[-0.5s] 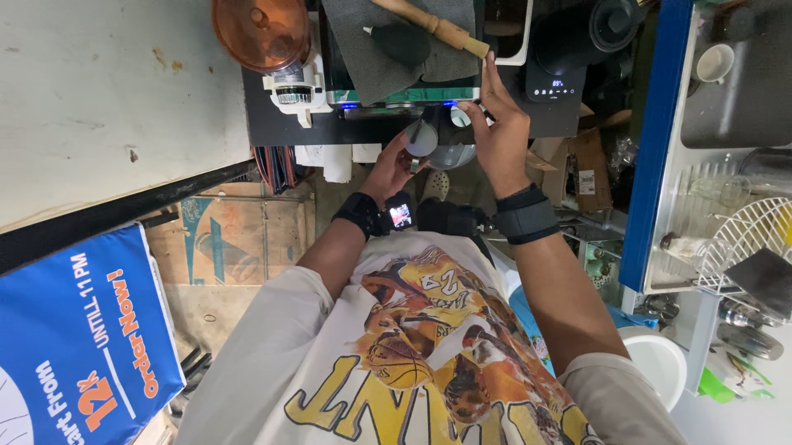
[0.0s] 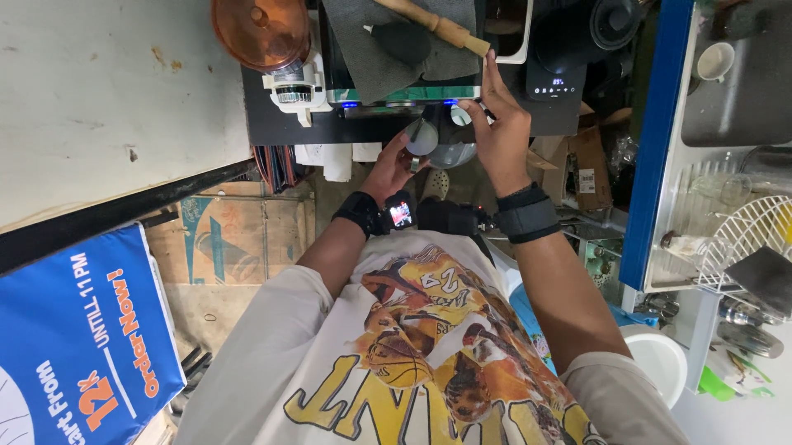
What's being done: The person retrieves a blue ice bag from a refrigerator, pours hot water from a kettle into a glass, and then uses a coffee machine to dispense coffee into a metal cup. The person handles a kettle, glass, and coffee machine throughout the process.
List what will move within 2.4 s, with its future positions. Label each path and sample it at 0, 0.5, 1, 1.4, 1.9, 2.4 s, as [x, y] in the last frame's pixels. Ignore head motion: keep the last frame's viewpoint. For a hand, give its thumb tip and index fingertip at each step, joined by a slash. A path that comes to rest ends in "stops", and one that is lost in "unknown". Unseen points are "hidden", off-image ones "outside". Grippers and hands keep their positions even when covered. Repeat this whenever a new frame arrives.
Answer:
right hand: [461, 104]/[481, 61] [461, 104]/[480, 63] [462, 104]/[478, 66] [460, 103]/[475, 69] [461, 104]/[475, 68] [462, 104]/[472, 76]

